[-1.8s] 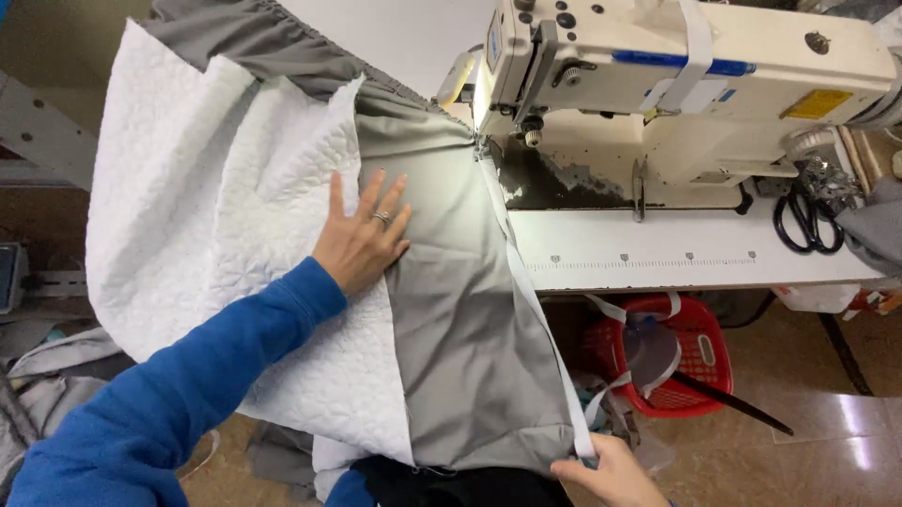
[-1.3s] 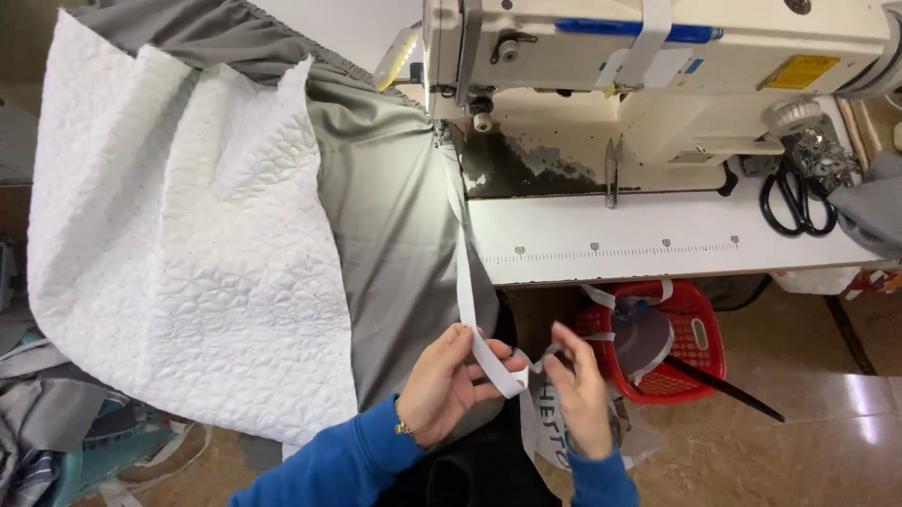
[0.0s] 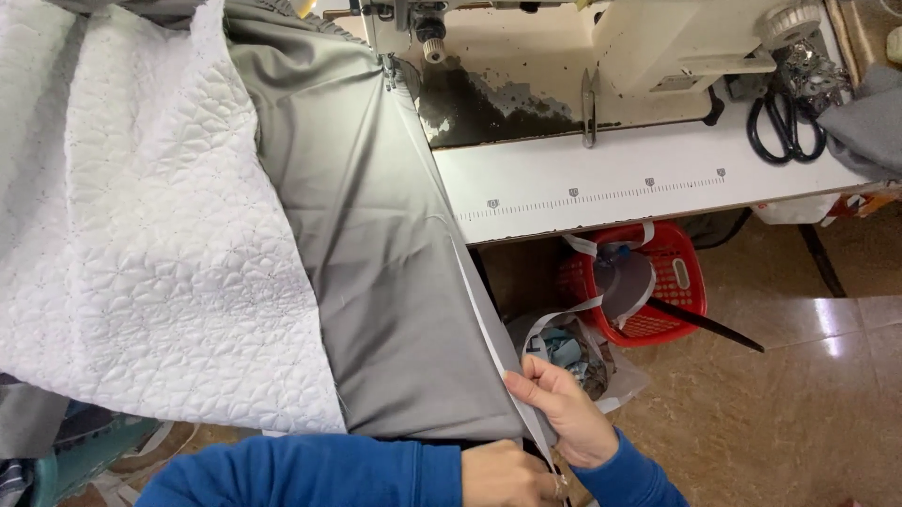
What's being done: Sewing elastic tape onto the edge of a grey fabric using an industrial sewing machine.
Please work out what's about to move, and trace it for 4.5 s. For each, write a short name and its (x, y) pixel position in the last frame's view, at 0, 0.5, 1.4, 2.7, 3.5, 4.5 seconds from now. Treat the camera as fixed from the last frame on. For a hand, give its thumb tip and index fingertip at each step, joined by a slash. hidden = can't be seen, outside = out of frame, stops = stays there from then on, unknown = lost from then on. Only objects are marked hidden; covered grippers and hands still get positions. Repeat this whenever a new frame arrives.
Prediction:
grey fabric cover with white quilted panel: (261, 225) (251, 230) (270, 208) (301, 205) (280, 96) (316, 59)
white elastic tape: (490, 345) (498, 343) (520, 388) (527, 278) hidden hidden
left hand: outside/(537, 506) (419, 185)/(426, 177) (509, 351)/(508, 356) (359, 29)/(339, 18) outside outside
right hand: (505, 379)/(535, 392) (522, 415)/(533, 442) (529, 410)/(508, 383) (469, 339)/(459, 331) (414, 280)/(400, 278) (398, 143)/(388, 148)

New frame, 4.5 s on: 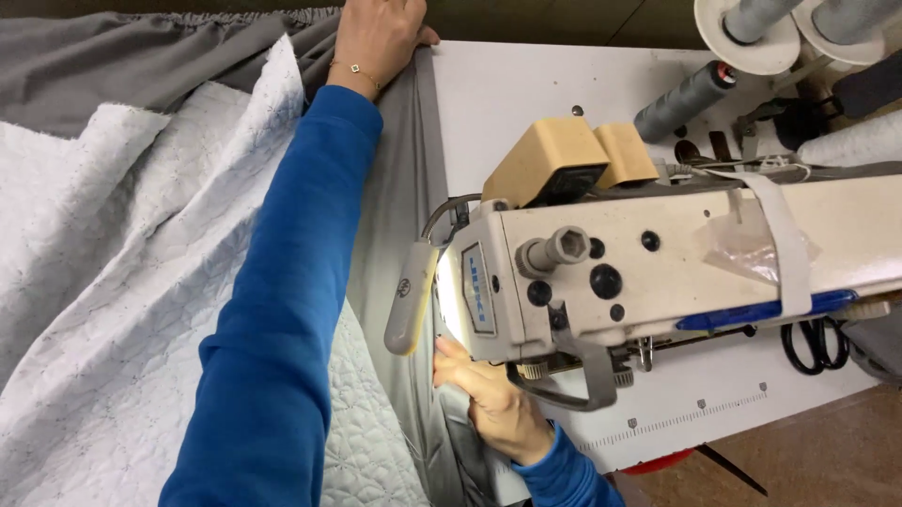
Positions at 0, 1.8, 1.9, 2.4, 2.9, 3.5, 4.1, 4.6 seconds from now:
grey fabric cover with white quilted panel: (352, 282) (238, 476) (238, 476) outside outside outside outside outside
left hand: (440, 22)/(418, 1) (381, 475)/(421, 463) outside outside outside outside outside (469, 506)/(490, 480)

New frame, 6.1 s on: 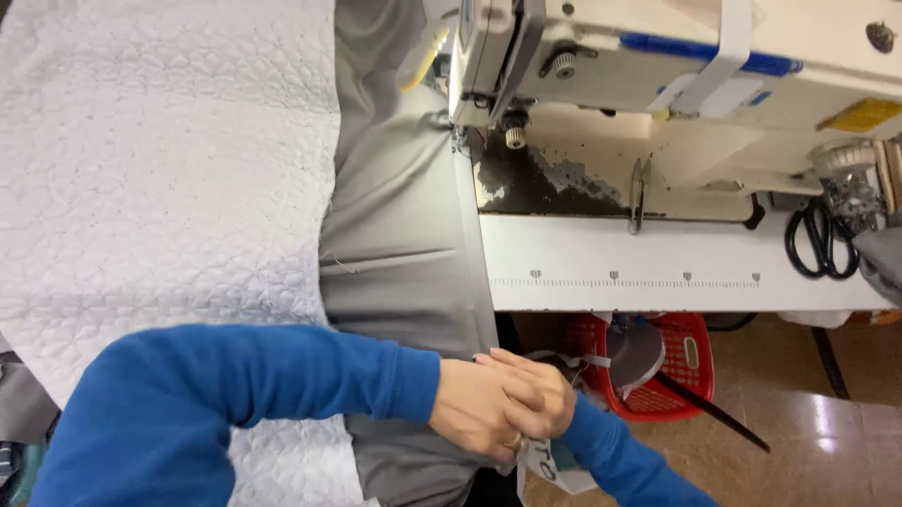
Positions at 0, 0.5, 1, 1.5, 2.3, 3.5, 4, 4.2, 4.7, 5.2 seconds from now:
grey fabric cover with white quilted panel: (296, 253) (341, 257) (362, 252) (360, 178) (390, 138) (291, 186) (296, 207) (301, 220) (274, 230) (294, 239)
white elastic tape: hidden hidden hidden hidden (464, 226) (543, 272) (506, 322) (504, 328) (441, 327) (486, 357)
left hand: (563, 385)/(561, 377) (454, 93)/(448, 66) (450, 84)/(455, 62) (464, 21)/(465, 32) outside outside (6, 59)/outside (33, 90)/outside (438, 362)/(456, 376) (496, 429)/(492, 417)
right hand: (490, 405)/(470, 377) (487, 384)/(474, 383) (478, 388)/(457, 386) (445, 311)/(429, 311) (451, 191)/(439, 180) (540, 360)/(536, 340) (477, 474)/(493, 440) (507, 448)/(512, 450) (482, 385)/(498, 361) (515, 429)/(512, 424)

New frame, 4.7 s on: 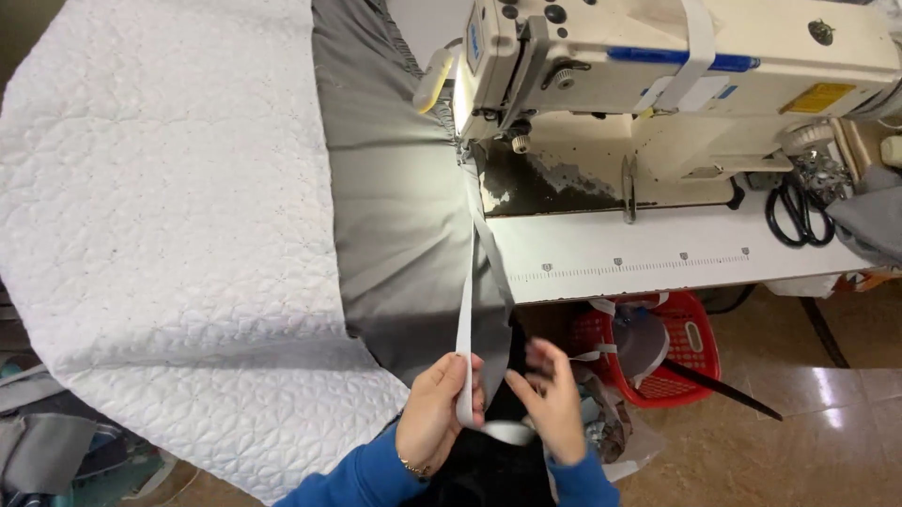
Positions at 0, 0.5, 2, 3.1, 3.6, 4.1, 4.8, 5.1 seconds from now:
grey fabric cover with white quilted panel: (303, 246) (329, 250) (332, 285) (327, 280) (329, 282) (332, 275) (303, 181) (292, 128)
white elastic tape: (465, 324) (509, 349) (521, 392) hidden (522, 464) hidden hidden hidden
left hand: (466, 356)/(483, 368) (526, 416)/(520, 406) (501, 332)/(516, 319) (522, 384)/(534, 379) (520, 425)/(514, 427) (516, 444)/(496, 434) (441, 121)/(448, 66) (439, 85)/(452, 74)
right hand: (505, 380)/(517, 356) (546, 411)/(541, 408) (533, 438)/(527, 422) (521, 430)/(513, 400) (507, 454)/(505, 450) (522, 391)/(500, 370) (511, 362)/(495, 367) (487, 310)/(465, 334)

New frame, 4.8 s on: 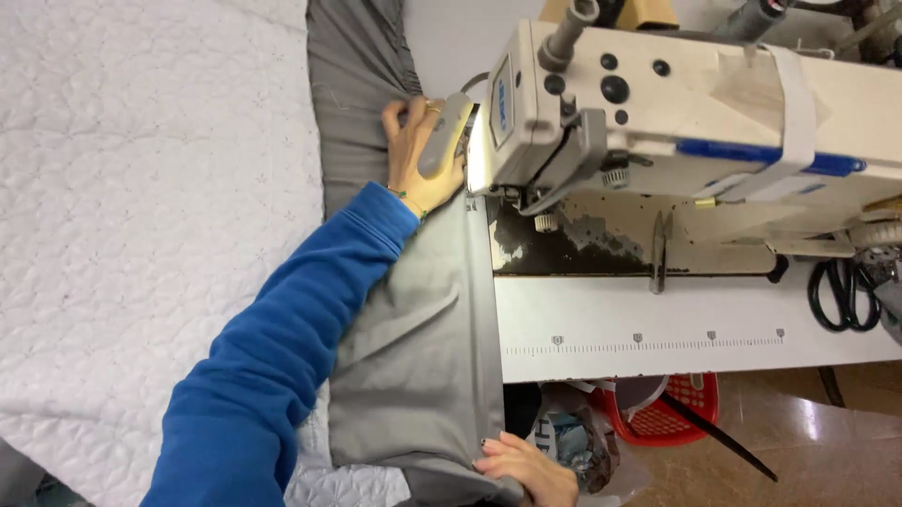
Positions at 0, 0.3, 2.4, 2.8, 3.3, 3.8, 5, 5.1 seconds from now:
grey fabric cover with white quilted panel: (282, 232) (273, 164) (254, 293) (283, 292) (291, 309) (333, 326) (327, 365) (324, 374)
white elastic tape: hidden hidden (564, 498) (509, 403) (468, 399) (509, 407) (489, 291) (513, 437)
left hand: (451, 155)/(465, 96) (453, 106)/(469, 96) (390, 446)/(361, 374) (357, 398)/(376, 346) (471, 436)/(478, 444) (517, 462)/(518, 444) outside outside
right hand: (509, 484)/(489, 470) (486, 417)/(459, 425) outside outside outside (545, 485)/(536, 498) (522, 499)/(515, 505) (529, 495)/outside

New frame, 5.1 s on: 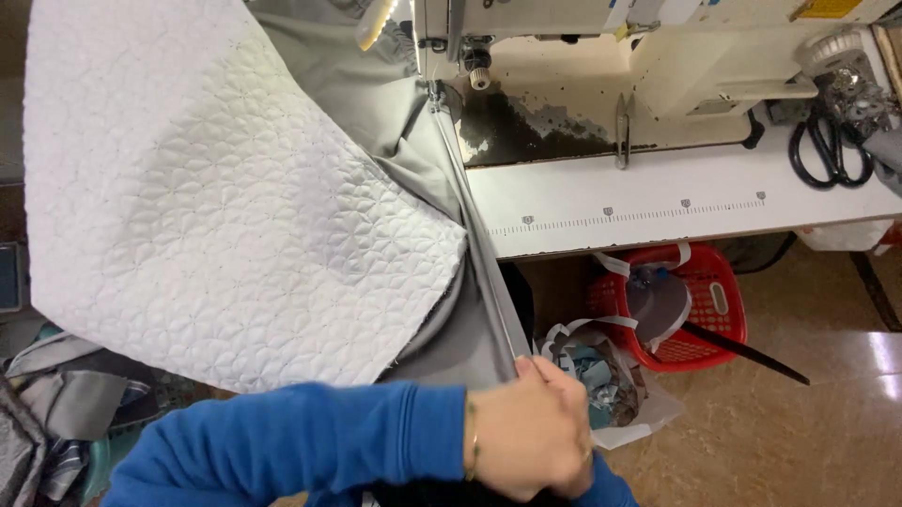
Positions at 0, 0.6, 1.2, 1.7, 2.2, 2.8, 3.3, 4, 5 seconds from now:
grey fabric cover with white quilted panel: (303, 232) (289, 210) (305, 215) (311, 204) (315, 189) (270, 189) (258, 114) (267, 63) (354, 117)
white elastic tape: (496, 310) (503, 306) (513, 365) (520, 408) (549, 370) (562, 274) (558, 245) hidden (440, 214)
left hand: (555, 446)/(527, 446) (435, 184)/(446, 174) (518, 327)/(507, 321) (503, 343)/(502, 349) (527, 354)/(513, 345) (382, 118)/(371, 104) (430, 91)/(406, 77) outside outside
right hand: (517, 363)/(540, 395) (524, 375)/(528, 346) (514, 380)/(501, 342) (493, 399)/(526, 425) (515, 313)/(514, 304) (482, 297)/(471, 303) (469, 284)/(459, 299) (441, 211)/(430, 229) (460, 175)/(414, 158)

